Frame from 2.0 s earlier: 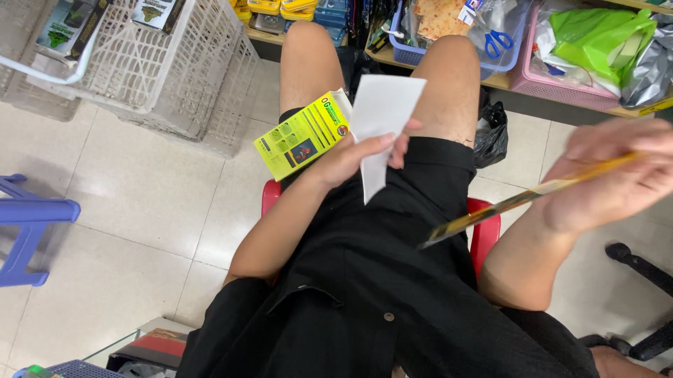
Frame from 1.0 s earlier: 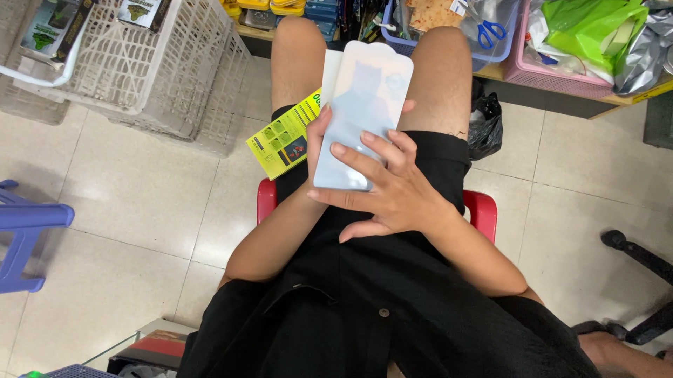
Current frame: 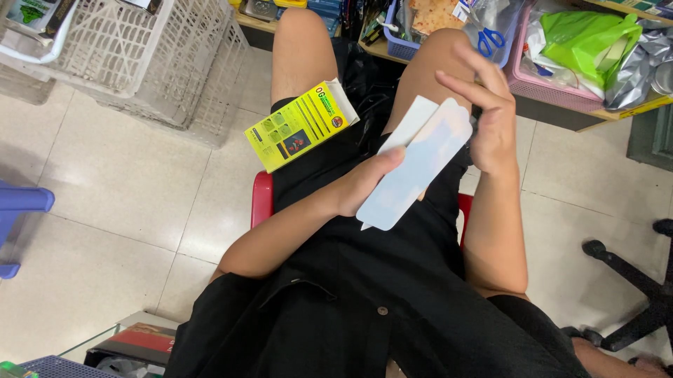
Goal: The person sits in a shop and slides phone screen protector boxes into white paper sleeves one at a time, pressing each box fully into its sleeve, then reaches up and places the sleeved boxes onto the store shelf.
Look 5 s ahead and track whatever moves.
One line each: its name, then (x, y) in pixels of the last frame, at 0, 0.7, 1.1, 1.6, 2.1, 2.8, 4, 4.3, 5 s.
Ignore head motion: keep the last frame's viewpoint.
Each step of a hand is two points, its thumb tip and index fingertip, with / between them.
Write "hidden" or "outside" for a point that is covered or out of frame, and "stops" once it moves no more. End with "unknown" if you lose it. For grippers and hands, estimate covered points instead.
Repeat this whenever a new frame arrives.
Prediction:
yellow screen protector box: (301, 125) (301, 125) (301, 125) (301, 125) (301, 125) (301, 125) (301, 129) (329, 99) (355, 112)
white paper sleeve: (402, 136) (376, 151) (388, 142) (382, 131) (369, 140) (375, 145) (429, 97) (434, 83) (403, 120)
pale blue screen protector: (415, 165) (536, 134) (544, 127) (532, 115) (474, 124) (433, 120) hidden hidden hidden
left hand: (396, 143)/(426, 176) (388, 148)/(387, 131) (387, 143)/(379, 112) (381, 134)/(374, 100) (377, 137)/(375, 112) (381, 141)/(379, 128) (334, 145)/(328, 90) (349, 122)/(339, 48) (372, 137)/(367, 69)
right hand: (494, 118)/(441, 80) (576, 142)/(623, 119) (603, 142)/(671, 116) (584, 130)/(625, 111) (531, 117)/(569, 106) (453, 121)/(487, 100) (461, 101)/(477, 98) (472, 103)/(491, 94) (426, 150)/(461, 107)

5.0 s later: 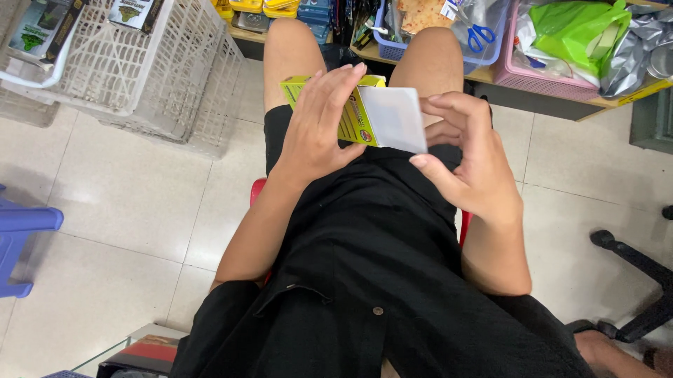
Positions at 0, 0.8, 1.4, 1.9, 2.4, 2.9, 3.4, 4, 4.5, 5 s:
yellow screen protector box: (339, 107) (342, 105) (340, 110) (339, 112) (342, 115) (344, 108) (345, 97) outside outside outside
left hand: (365, 136)/(355, 69) (357, 136)/(341, 72) (358, 144)/(348, 96) (358, 142)/(344, 92) (364, 141)/(350, 82) (367, 138)/(349, 74) (371, 151)/(336, 55) (338, 35)/(325, 8) (374, 73)/(361, 39) (367, 70)/(353, 43)
right hand: (417, 146)/(449, 103) (361, 122)/(371, 95) (367, 118)/(362, 93) (364, 127)/(365, 89) (369, 121)/(369, 96) (370, 120)/(364, 99) (398, 118)/(398, 78) (424, 74)/(428, 60) outside outside

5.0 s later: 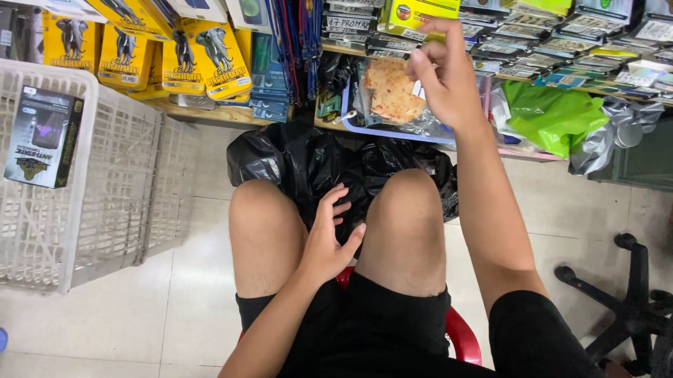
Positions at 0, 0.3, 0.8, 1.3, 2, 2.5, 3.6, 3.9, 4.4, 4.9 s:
yellow screen protector box: (421, 11) (404, 14) (408, 3) stops
black and silver anti-static box: (44, 136) (44, 136) (44, 136) (44, 136) (44, 136) (48, 104) outside (90, 259) outside outside
left hand: (362, 229)/(340, 188) (363, 228)/(345, 187) (359, 225)/(345, 187) (348, 220)/(336, 190) (136, 173)/(115, 155) (77, 146)/(5, 132) (56, 161)/outside (147, 278)/(0, 233) outside outside
right hand: (412, 56)/(421, 28) (423, 18)/(427, 14) (449, 2)/outside (320, 178)/(326, 146) (286, 262)/(271, 232) (268, 300)/(244, 284) (265, 283)/(248, 276) (271, 281)/(255, 258) outside/(321, 345) outside

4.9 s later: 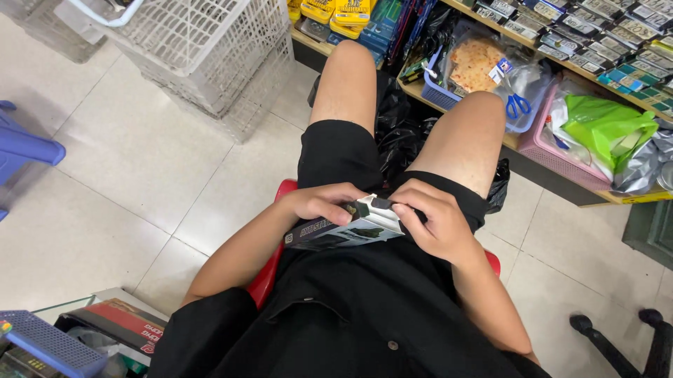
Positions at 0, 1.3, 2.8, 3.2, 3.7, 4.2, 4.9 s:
black and silver anti-static box: (345, 226) (377, 168) (336, 119) (333, 127) (360, 136) (321, 171) (321, 171)
white paper sleeve: hidden hidden (410, 183) (454, 207) (463, 214) (478, 198) (431, 232)
white paper sleeve: hidden hidden hidden (408, 187) (416, 194) (442, 218) (442, 218)
left hand: (344, 221)/(379, 211) (365, 237)/(368, 138) (287, 167)/(309, 114) (267, 154)/(306, 126) (318, 184)/(299, 126) (301, 142)/(288, 115) (408, 258)/(437, 239)
right hand: (394, 211)/(389, 206) (440, 172)/(387, 165) (444, 181)/(439, 166) (481, 204)/(483, 191) (494, 213)/(499, 208) (519, 190)/(537, 188) (470, 235)/(464, 238)

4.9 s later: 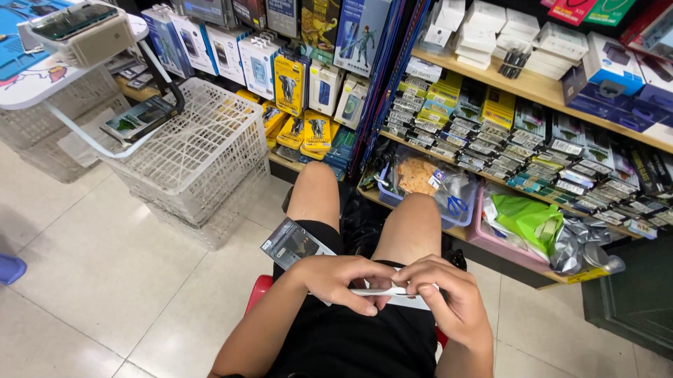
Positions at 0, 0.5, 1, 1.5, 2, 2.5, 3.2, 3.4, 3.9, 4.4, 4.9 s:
white paper sleeve: (387, 291) (374, 278) (356, 245) (352, 262) (345, 215) (349, 214) (369, 238) (384, 252) (374, 228) stops
black screen protector: hidden hidden (385, 281) (378, 262) (365, 221) (367, 225) (387, 253) (399, 259) (492, 236) (470, 239) (425, 216)
left hand: (371, 317)/(394, 300) (371, 298)/(393, 268) (360, 242)/(388, 232) (359, 257)/(407, 264) (344, 205)/(388, 207) (346, 214)/(378, 222) (372, 232)/(401, 249) (386, 243)/(408, 269) (364, 222)/(370, 217) (375, 233)/(376, 223) (377, 234)/(375, 227)
right hand: (417, 288)/(413, 292) (411, 281)/(407, 270) (441, 242)/(436, 243) (438, 249)/(430, 229) (353, 310)/(337, 274) (352, 325)/(331, 272) (421, 252)/(390, 207) (444, 229)/(418, 194) (502, 238)/(515, 223) (512, 253)/(535, 235) (450, 227)/(476, 218)

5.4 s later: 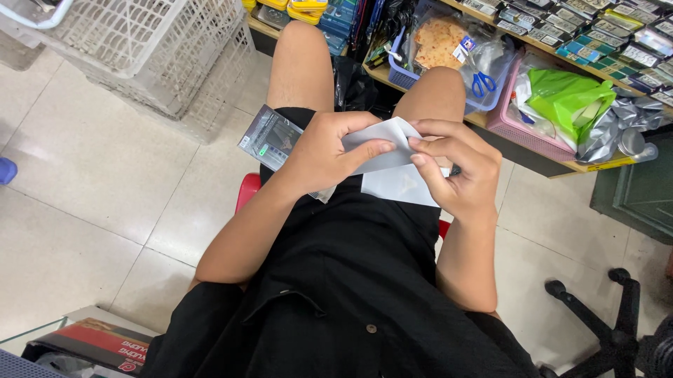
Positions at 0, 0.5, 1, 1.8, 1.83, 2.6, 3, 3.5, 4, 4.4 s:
black and silver anti-static box: (278, 144) (293, 148) (298, 148) (310, 137) (311, 137) (330, 152) (334, 161) (307, 179) (313, 190) (313, 190)
white paper sleeve: (381, 146) (423, 136) (408, 137) (402, 155) (400, 155) (397, 153) hidden hidden hidden hidden
white paper sleeve: (400, 184) (400, 184) (400, 184) (400, 184) (400, 184) (400, 184) (400, 184) (415, 190) (392, 258) (401, 244)
left hand: (388, 148)/(391, 136) (359, 164)/(359, 142) (319, 189)/(342, 153) (338, 177)/(342, 111) (338, 176)/(342, 110) (358, 188)/(362, 118) (358, 195)/(356, 128) (363, 204)/(354, 148) (392, 276)/(425, 248) (389, 273)/(407, 244)
right hand: (415, 150)/(421, 142) (437, 142)/(449, 132) (439, 141)/(455, 137) (433, 175)/(458, 168) (432, 176)/(457, 169) (412, 160)/(426, 148) (486, 165)/(492, 121) (448, 190)/(457, 187) (436, 242)/(436, 227) (420, 247)/(416, 232)

